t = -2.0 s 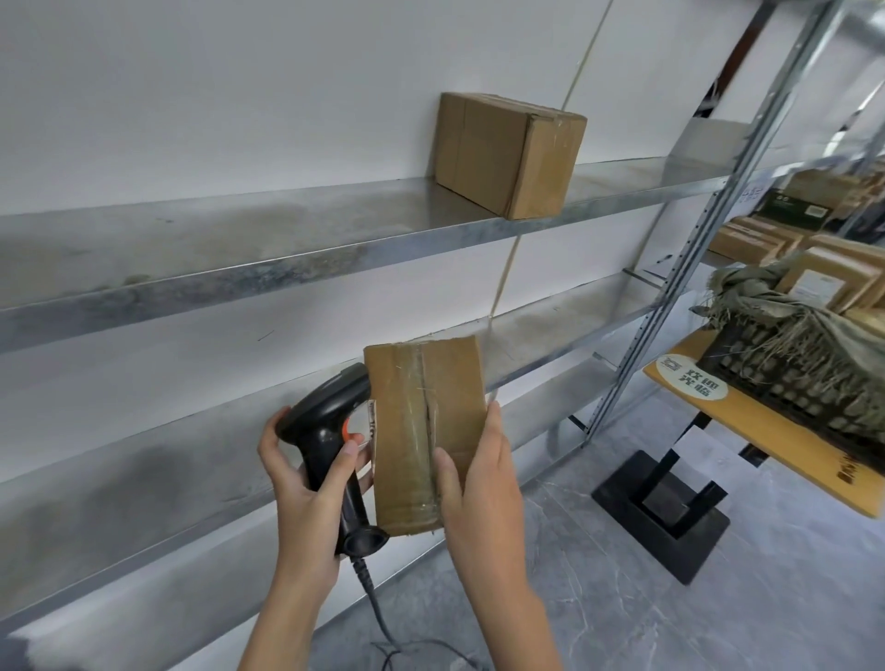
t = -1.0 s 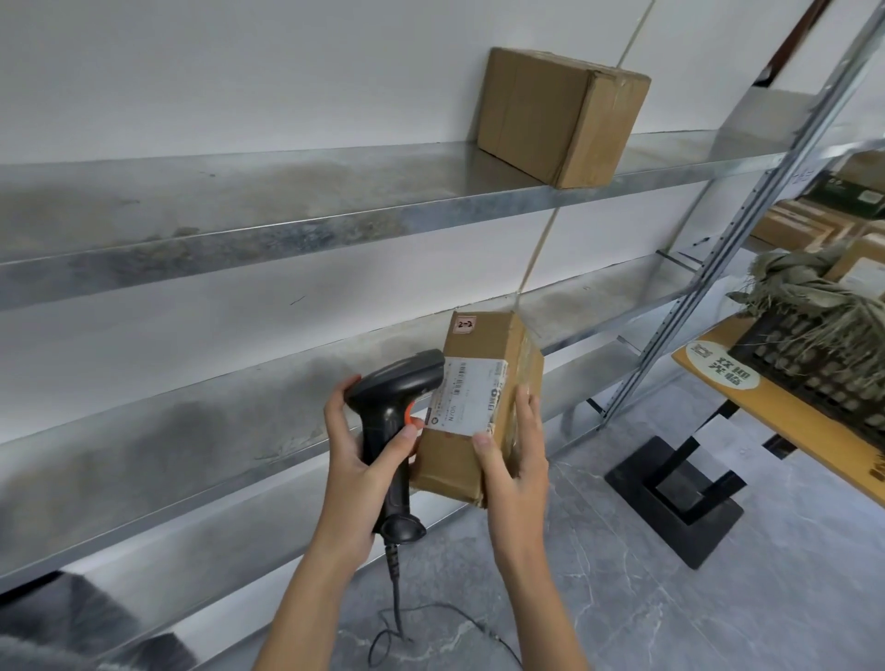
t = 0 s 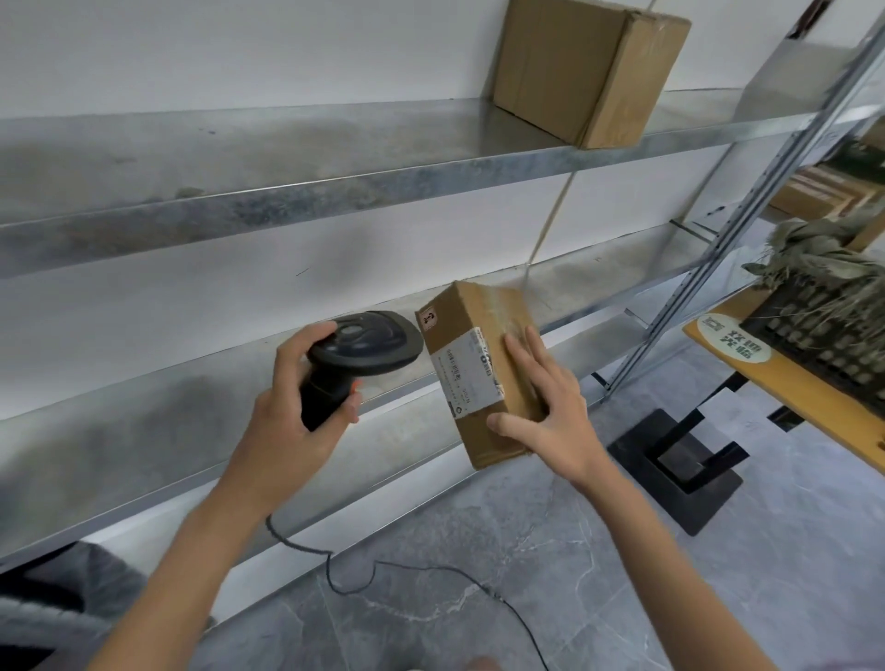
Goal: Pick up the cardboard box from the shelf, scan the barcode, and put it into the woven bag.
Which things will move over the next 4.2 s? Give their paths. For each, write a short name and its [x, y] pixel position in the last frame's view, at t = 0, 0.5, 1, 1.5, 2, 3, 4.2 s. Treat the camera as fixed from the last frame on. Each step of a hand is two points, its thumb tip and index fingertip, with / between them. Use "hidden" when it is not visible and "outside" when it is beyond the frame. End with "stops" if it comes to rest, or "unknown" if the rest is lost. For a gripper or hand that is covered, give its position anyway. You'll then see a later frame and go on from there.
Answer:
black barcode scanner: [348, 360] [366, 388] [373, 400] [383, 413] [393, 415] [750, 410] [874, 261]
narrow cardboard box with red sticker: [483, 371] [474, 380] [478, 387] [488, 393] [508, 412] [844, 473] outside
left hand: [359, 396]/[335, 329] [356, 431]/[350, 367] [365, 439]/[366, 379] [368, 449]/[369, 392] [390, 449]/[381, 395] [756, 432]/[753, 379] outside/[868, 239]
right hand: [490, 416]/[507, 330] [489, 422]/[485, 335] [497, 425]/[494, 339] [501, 430]/[503, 348] [524, 452]/[527, 367] outside/[870, 463] outside

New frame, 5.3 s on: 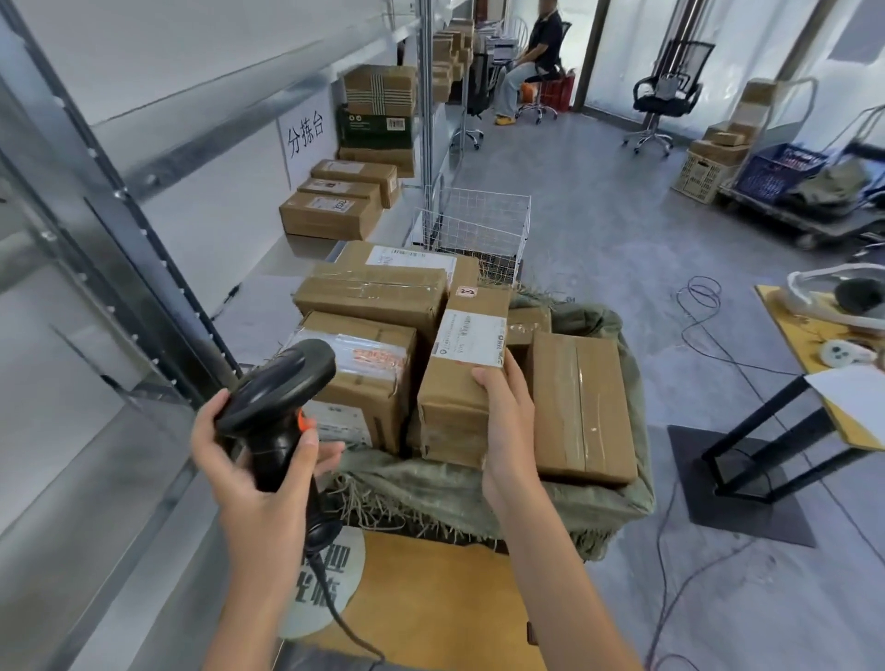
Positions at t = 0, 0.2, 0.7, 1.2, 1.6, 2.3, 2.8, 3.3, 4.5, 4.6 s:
black barcode scanner: [274, 422] [285, 390] [292, 370] [288, 354] [296, 355] outside hidden hidden hidden hidden
narrow cardboard box with red sticker: [463, 371] [459, 363] [451, 357] [454, 354] [464, 352] [464, 352] hidden hidden hidden hidden
left hand: [308, 435]/[234, 395] [317, 407]/[249, 361] [320, 389]/[258, 332] [317, 374]/[258, 315] [327, 377]/[272, 314] outside unknown
right hand: [469, 368]/[493, 340] [466, 354]/[488, 328] [457, 343]/[482, 318] [467, 334]/[494, 317] [449, 323]/[508, 278] outside/[220, 574] outside unknown

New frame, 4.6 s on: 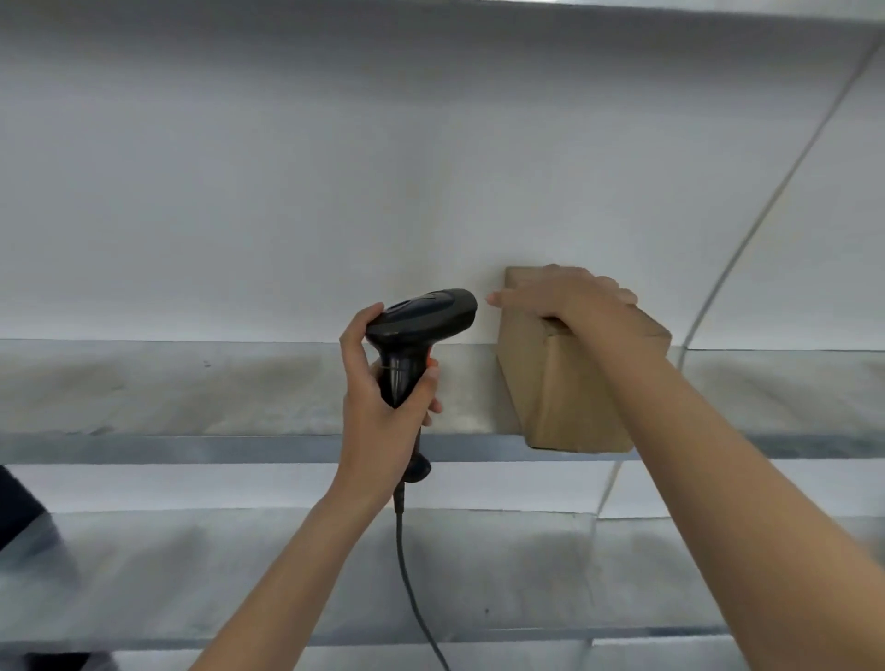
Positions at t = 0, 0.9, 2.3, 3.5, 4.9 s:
black barcode scanner: [408, 349] [344, 462] [313, 649] outside outside
cardboard box with handwritten label: [578, 362] [539, 437] outside outside outside
left hand: [430, 365]/[386, 307] [374, 479]/[322, 422] outside/[308, 594] outside/[258, 626] outside/[230, 656]
right hand: [492, 301]/[542, 286] [498, 412]/[558, 343] outside/[492, 654] outside outside/[495, 656]

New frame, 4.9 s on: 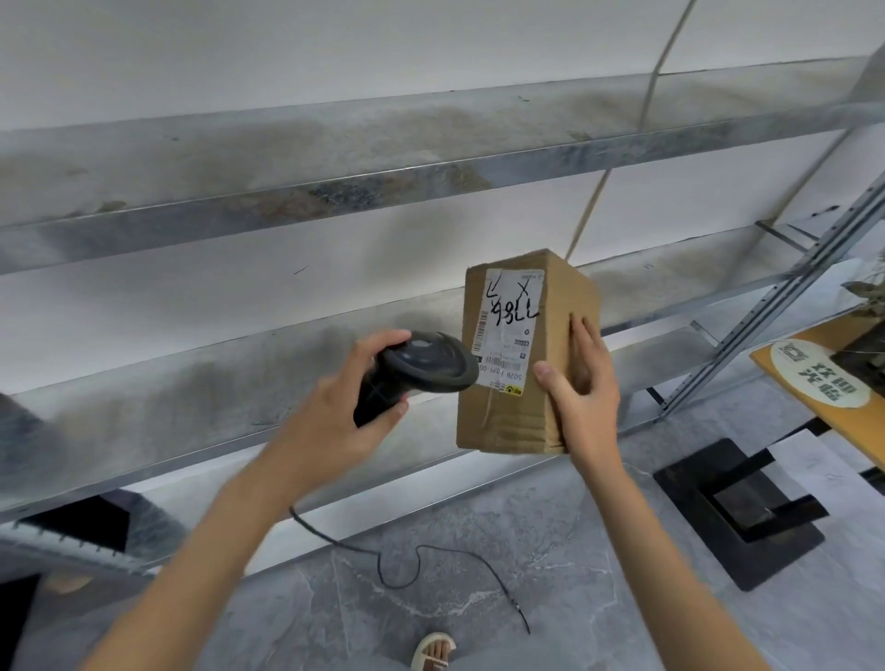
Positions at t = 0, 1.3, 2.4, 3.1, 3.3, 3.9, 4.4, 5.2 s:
black barcode scanner: [408, 371] [377, 363] [655, 368] outside outside outside outside outside
cardboard box with handwritten label: [528, 353] [498, 375] [746, 438] outside outside outside outside outside
left hand: [409, 402]/[412, 334] [347, 377]/[378, 338] [674, 384]/[656, 327] outside outside outside outside outside
right hand: [535, 361]/[576, 314] [510, 372]/[526, 309] [816, 455]/[817, 432] outside outside outside outside outside

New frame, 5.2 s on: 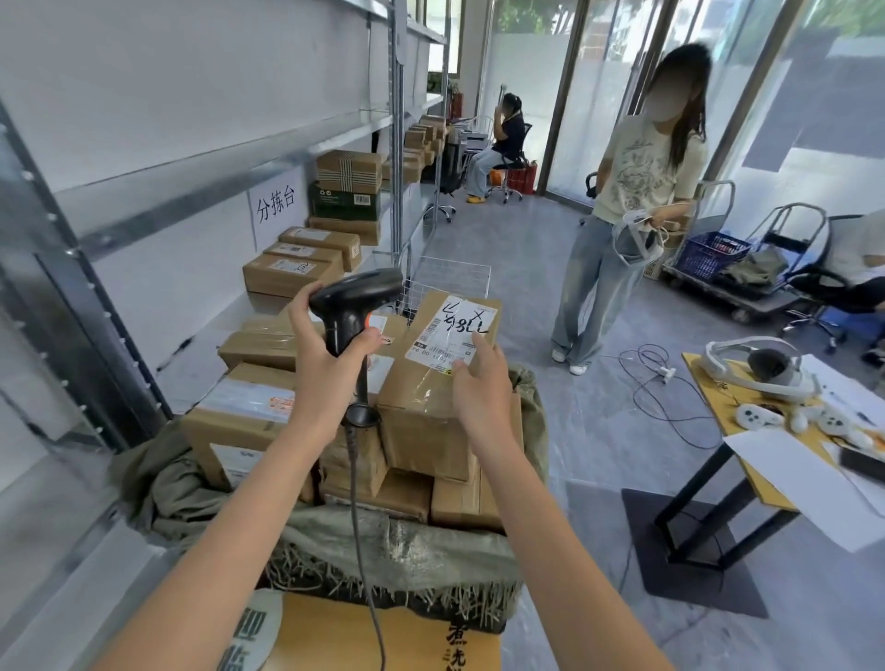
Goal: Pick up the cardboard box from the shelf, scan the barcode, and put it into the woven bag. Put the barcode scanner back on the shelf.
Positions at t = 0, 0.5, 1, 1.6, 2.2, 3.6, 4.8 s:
black barcode scanner: [348, 321] [353, 328] [335, 322] [141, 324] outside hidden hidden
cardboard box with handwritten label: [437, 380] [436, 378] [437, 381] [412, 393] [412, 393] hidden hidden
left hand: [380, 332]/[330, 284] [378, 338]/[333, 292] [360, 330]/[309, 281] [155, 313]/[96, 282] outside unknown
right hand: [460, 361]/[473, 328] [456, 357]/[475, 322] [458, 349]/[480, 315] [129, 448]/[165, 357] outside unknown

